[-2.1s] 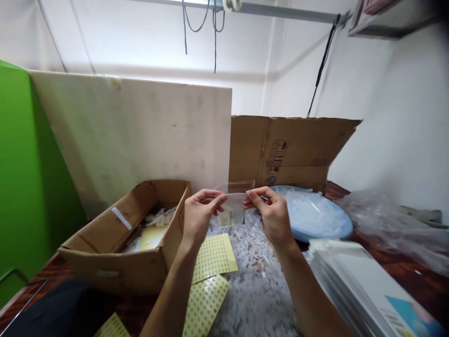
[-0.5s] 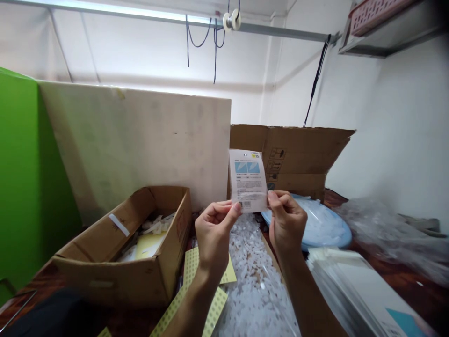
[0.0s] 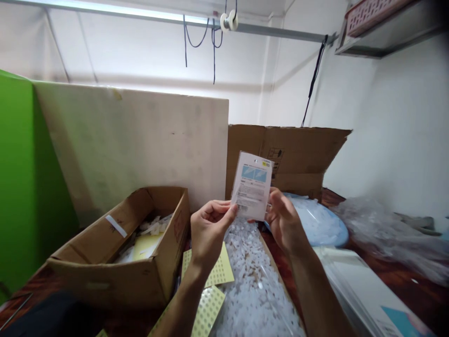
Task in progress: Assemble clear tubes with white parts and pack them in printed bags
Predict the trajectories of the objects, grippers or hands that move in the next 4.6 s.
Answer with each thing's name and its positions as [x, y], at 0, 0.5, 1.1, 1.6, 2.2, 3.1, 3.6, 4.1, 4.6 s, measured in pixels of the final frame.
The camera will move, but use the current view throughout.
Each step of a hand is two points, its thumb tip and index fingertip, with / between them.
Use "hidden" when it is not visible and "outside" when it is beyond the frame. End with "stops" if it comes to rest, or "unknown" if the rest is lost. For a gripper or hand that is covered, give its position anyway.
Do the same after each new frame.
printed bag with sealed flap: [252, 186] [251, 185] [237, 192] [239, 193] [287, 169] hidden hidden hidden hidden
clear plastic tube: hidden hidden hidden hidden hidden hidden hidden [261, 204] [243, 217]
left hand: [238, 207]/[233, 212] [229, 201]/[219, 187] [234, 213]/[224, 213] [234, 210]/[231, 212] [218, 194]/[226, 195] [262, 257]/[264, 259] [256, 301]/[265, 288] [240, 215]/[240, 217] [236, 207]/[234, 212]
right hand: [270, 192]/[259, 190] [261, 202]/[250, 191] [246, 213]/[236, 197] [237, 215]/[238, 198] [301, 194]/[303, 187] [281, 227]/[287, 233] [283, 216]/[286, 212] [253, 202]/[253, 209] [233, 218]/[235, 229]

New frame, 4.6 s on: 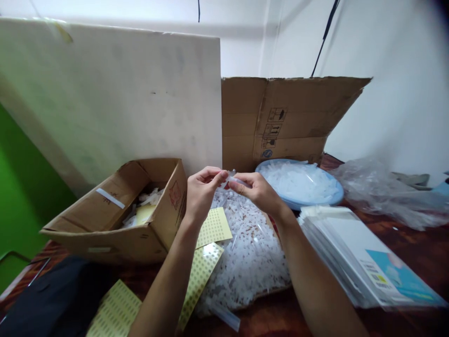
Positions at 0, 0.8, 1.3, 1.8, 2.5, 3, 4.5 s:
clear plastic tube: [237, 181] [239, 174] [235, 200] [238, 196] [243, 177] [247, 177] [243, 172]
left hand: [229, 171]/[227, 176] [237, 171]/[236, 179] [215, 165]/[217, 161] [215, 169]/[220, 167] [228, 171]/[228, 168] [235, 174]/[235, 171] [241, 186]/[243, 184]
right hand: [226, 182]/[229, 194] [235, 169]/[237, 194] [233, 208]/[232, 206] [232, 199]/[231, 199] [237, 178]/[233, 177] [240, 179]/[231, 165] [242, 164]/[242, 163]

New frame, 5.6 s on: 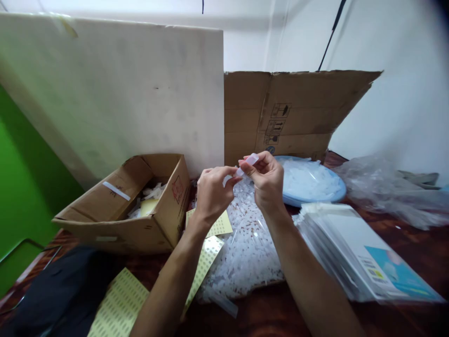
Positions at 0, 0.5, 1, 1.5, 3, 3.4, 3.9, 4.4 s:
clear plastic tube: [247, 164] [251, 164] [244, 178] [254, 167] [254, 168] [254, 168] [244, 172] [242, 175]
yellow sticker sheet: [212, 223] [212, 222] [217, 210] [228, 185] [225, 180] [227, 189] [222, 180] [224, 182]
left hand: [239, 176]/[240, 174] [213, 218]/[211, 205] [220, 190]/[225, 191] [234, 172]/[234, 172] [234, 172]/[234, 172] [232, 173]/[233, 174] [238, 172]/[236, 177] [238, 172]/[237, 177]
right hand: [238, 162]/[248, 163] [239, 161]/[241, 165] [231, 184]/[230, 184] [234, 167]/[234, 173] [235, 169]/[234, 173] [234, 169]/[233, 174] [238, 174]/[230, 176] [240, 177]/[233, 180]

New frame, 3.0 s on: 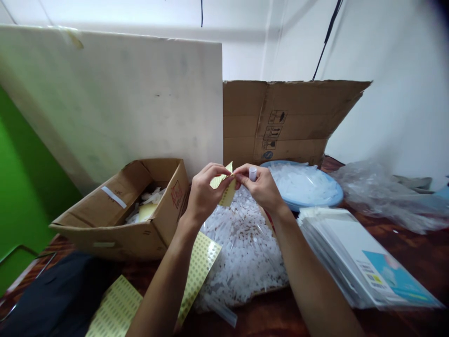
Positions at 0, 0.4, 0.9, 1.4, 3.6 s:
clear plastic tube: [253, 173] [252, 173] [243, 178] [241, 180] [308, 142]
yellow sticker sheet: [224, 185] [226, 194] [221, 185] [223, 187] [220, 225]
left hand: [233, 177]/[232, 177] [231, 178]/[232, 179] [236, 177]/[235, 182] [236, 178]/[236, 182] [262, 186]/[259, 195]
right hand: [233, 174]/[232, 178] [232, 174]/[232, 179] [237, 179]/[229, 181] [239, 181]/[231, 185] [299, 143]/[299, 129]

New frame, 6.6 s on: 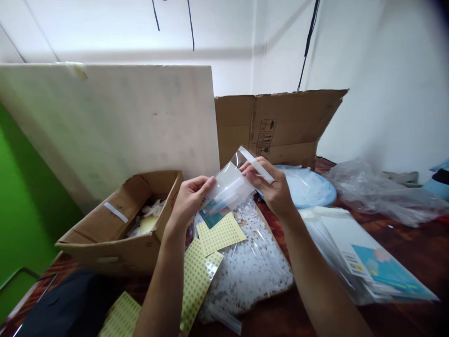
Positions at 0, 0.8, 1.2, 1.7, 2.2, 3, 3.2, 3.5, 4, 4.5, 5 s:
printed bag with clear adhesive flap: [230, 189] [227, 188] [233, 174] [240, 213] [239, 214] [236, 214] [236, 213] [237, 215] [238, 215] [240, 212] [240, 211]
thin white adhesive backing strip: [256, 165] [252, 164] [240, 150] hidden hidden hidden hidden hidden [216, 187] [220, 185] [220, 187]
left hand: [216, 181]/[216, 189] [212, 178]/[215, 185] [239, 188]/[242, 187] [228, 185]/[230, 184] [225, 186]/[229, 186] [223, 185]/[225, 186] [224, 184]/[225, 186] [224, 182]/[223, 186] [219, 180]/[219, 185] [233, 185]/[229, 181] [226, 180]/[228, 182]
right hand: [249, 172]/[244, 177] [269, 160]/[238, 179] [249, 163]/[239, 164] [228, 185]/[224, 190] [227, 186]/[224, 193] [225, 186]/[223, 193] [226, 186]/[223, 194] [227, 185]/[222, 189] [229, 183]/[225, 187] [230, 183]/[227, 186] [227, 184]/[224, 187]

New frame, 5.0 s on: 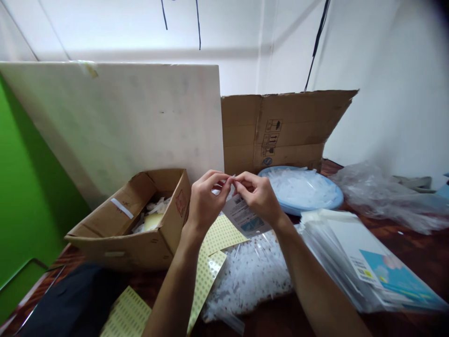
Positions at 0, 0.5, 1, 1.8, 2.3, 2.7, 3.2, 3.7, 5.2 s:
printed bag with clear adhesive flap: [246, 212] [245, 212] [249, 209] [252, 206] stops
thin white adhesive backing strip: [226, 186] [223, 182] [212, 179] [214, 184] [218, 187] [221, 188] [219, 185] [214, 183] [176, 217]
left hand: [232, 180]/[234, 182] [222, 174]/[221, 178] [206, 169]/[204, 172] [215, 185]/[215, 173] [226, 192]/[222, 183] [225, 190]/[218, 191] [221, 187]/[212, 189] [210, 184]/[211, 181] [145, 177]/[143, 178]
right hand: [233, 184]/[230, 187] [235, 181]/[232, 184] [246, 173]/[242, 176] stops

